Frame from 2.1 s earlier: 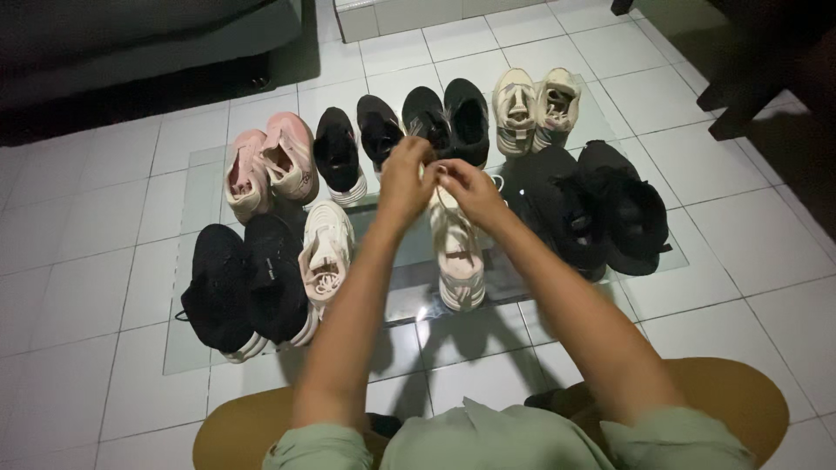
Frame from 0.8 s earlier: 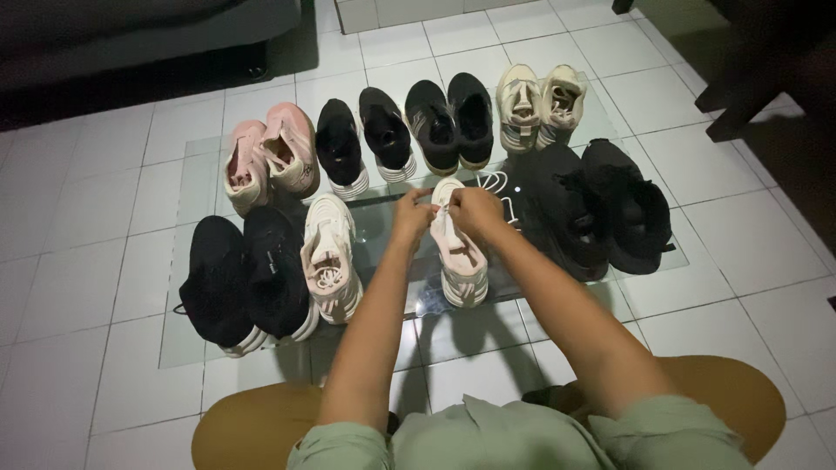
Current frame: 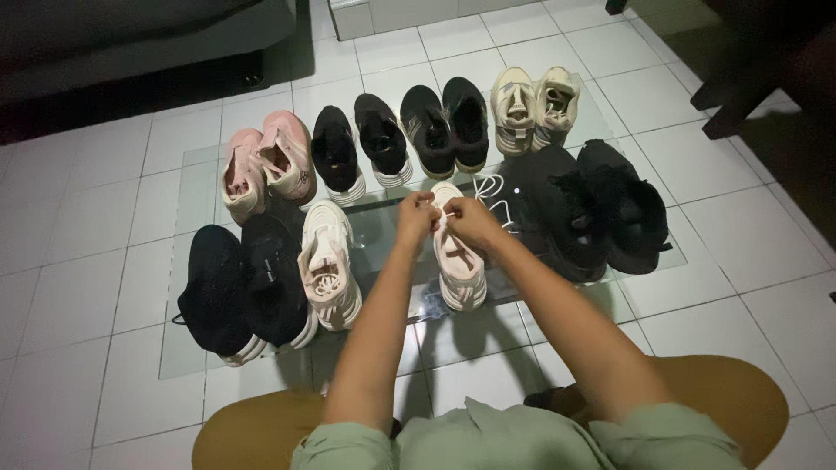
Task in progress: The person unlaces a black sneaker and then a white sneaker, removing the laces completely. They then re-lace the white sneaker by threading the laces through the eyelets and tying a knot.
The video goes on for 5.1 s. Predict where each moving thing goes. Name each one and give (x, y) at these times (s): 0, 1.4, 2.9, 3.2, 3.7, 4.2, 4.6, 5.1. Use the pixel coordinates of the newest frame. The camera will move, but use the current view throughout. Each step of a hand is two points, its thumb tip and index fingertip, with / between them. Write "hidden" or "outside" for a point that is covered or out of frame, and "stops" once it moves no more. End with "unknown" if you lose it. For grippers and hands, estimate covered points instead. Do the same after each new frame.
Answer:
white shoelace: (486, 197) (473, 210) (505, 121) (499, 122) (469, 175) (507, 202) (500, 232) (442, 172)
left hand: (436, 211)/(432, 196) (401, 174)/(400, 154) (424, 210)/(432, 195) (405, 218)/(412, 213) (424, 57)/(411, 5) (409, 171)/(416, 147) (428, 195)/(426, 190) (420, 126)/(425, 124)
right hand: (450, 219)/(444, 215) (489, 192)/(484, 186) (580, 22)/(597, 2) (584, 8)/(570, 4) (463, 55)/(449, 65) (524, 44)/(514, 49) (490, 107)/(481, 115) (462, 113)/(448, 117)

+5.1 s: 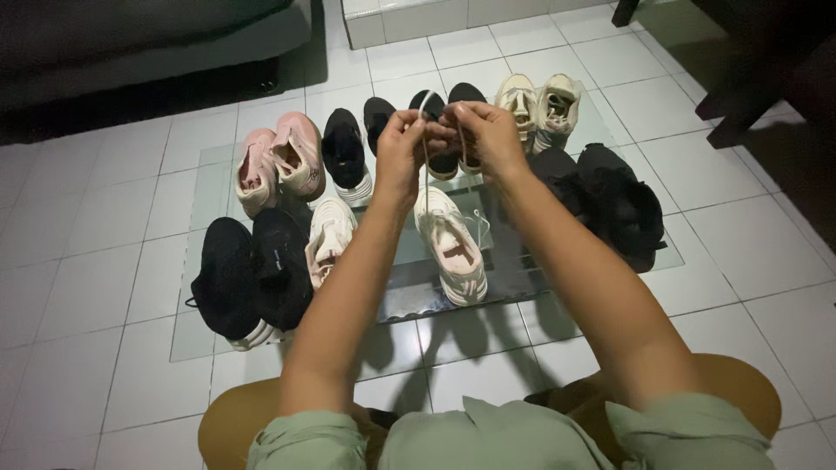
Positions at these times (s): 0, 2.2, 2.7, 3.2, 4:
white shoelace: (440, 163) hidden (570, 134) (511, 118) (423, 133)
left hand: (420, 118)/(424, 117) (482, 213)/(466, 176) (463, 210)/(464, 195) (475, 144)/(477, 158) outside/(407, 12)

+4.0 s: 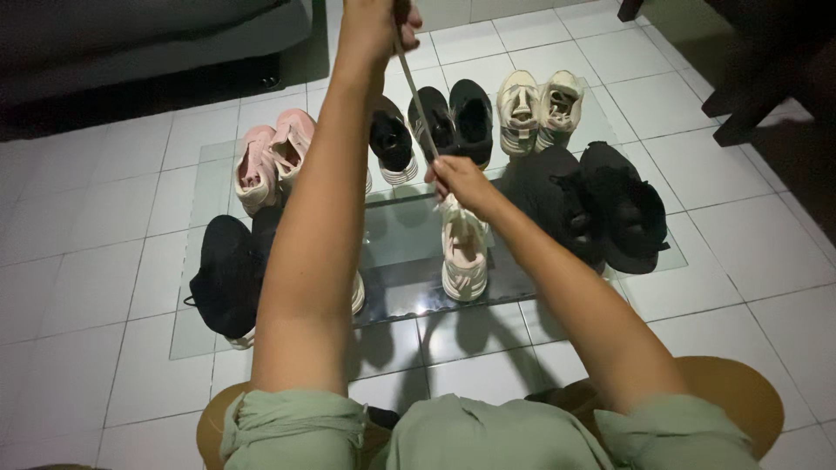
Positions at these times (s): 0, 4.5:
white shoelace: (426, 131) (448, 183)
right hand: (436, 162)/(429, 181) (441, 129)/(448, 102)

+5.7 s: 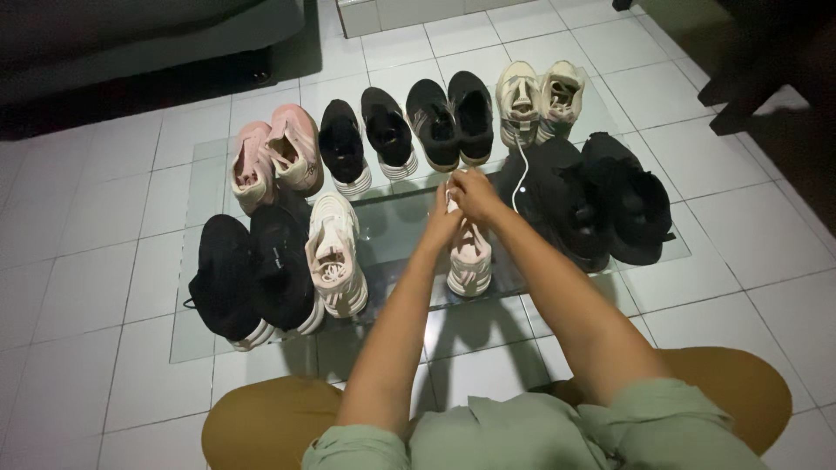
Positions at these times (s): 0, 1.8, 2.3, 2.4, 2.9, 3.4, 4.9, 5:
white shoelace: (517, 183) (467, 165) (467, 171) (466, 172) (466, 176) (455, 196) (493, 212) (496, 216)
left hand: (462, 210)/(441, 181) outside unknown

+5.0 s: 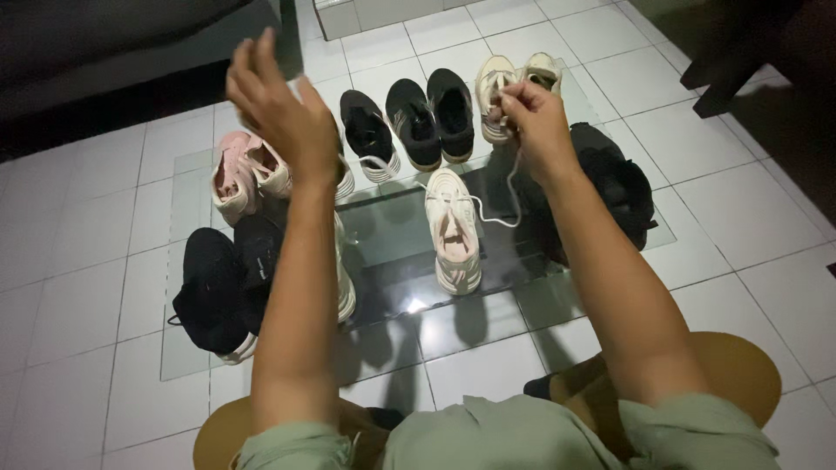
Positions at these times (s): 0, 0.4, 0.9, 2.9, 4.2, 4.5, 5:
white shoelace: (478, 211) (395, 220) (444, 198) (403, 198) (421, 210) (448, 200) (450, 193)
left hand: (312, 94)/(294, 61) (459, 205)/(432, 185) (432, 207)/(436, 199) (350, 175)/(353, 183) (311, 107)/(313, 112) (420, 155)/(407, 161) (439, 179)/(436, 170)
right hand: (500, 102)/(492, 102) (466, 169)/(467, 168) (459, 196)/(461, 193) (458, 217)/(478, 168) (477, 204)/(474, 183) (462, 172)/(451, 178) (450, 175)/(453, 181)

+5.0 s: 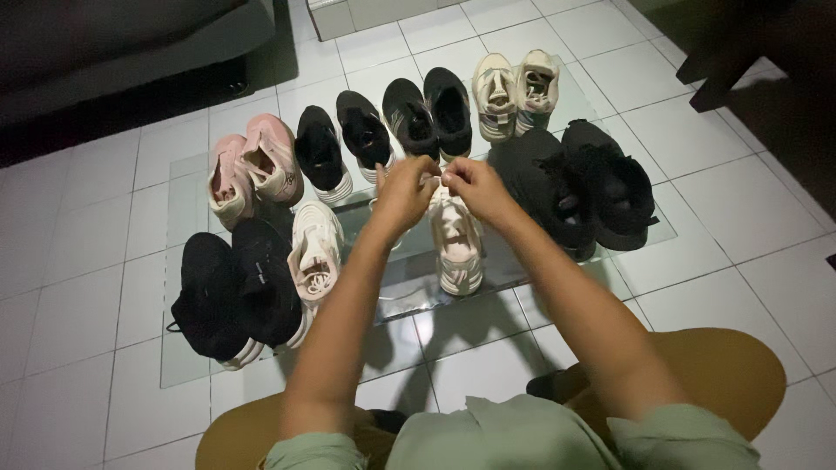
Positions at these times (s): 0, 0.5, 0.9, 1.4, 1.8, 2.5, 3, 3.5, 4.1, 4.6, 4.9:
white sneaker with pink lining: (457, 236) (461, 235) (465, 236) (461, 235) (454, 238) (443, 235) (440, 232) (440, 236) (443, 238) (445, 230) (445, 225)
white shoelace: (444, 196) (388, 225) (390, 230) (389, 232) (460, 200) (484, 199) (433, 208) (424, 199) (423, 203) (406, 205) (406, 237)
left hand: (433, 183)/(429, 174) (451, 192)/(449, 191) (456, 203)/(453, 202) (459, 206)/(456, 206) (432, 222)/(422, 194) (419, 210)/(414, 217) (412, 215)/(415, 215) (414, 214)/(419, 214) (420, 211)/(418, 214) (302, 168)/(309, 171) (221, 146)/(235, 153)
right hand: (443, 178)/(447, 184) (472, 207)/(469, 177) (475, 215)/(473, 178) (468, 200)/(472, 183) (507, 149)/(520, 127) (601, 69)/(607, 35) (439, 195)/(435, 171) (427, 207)/(425, 184) (430, 213)/(427, 178) (470, 211)/(466, 171) (469, 206)/(469, 169)

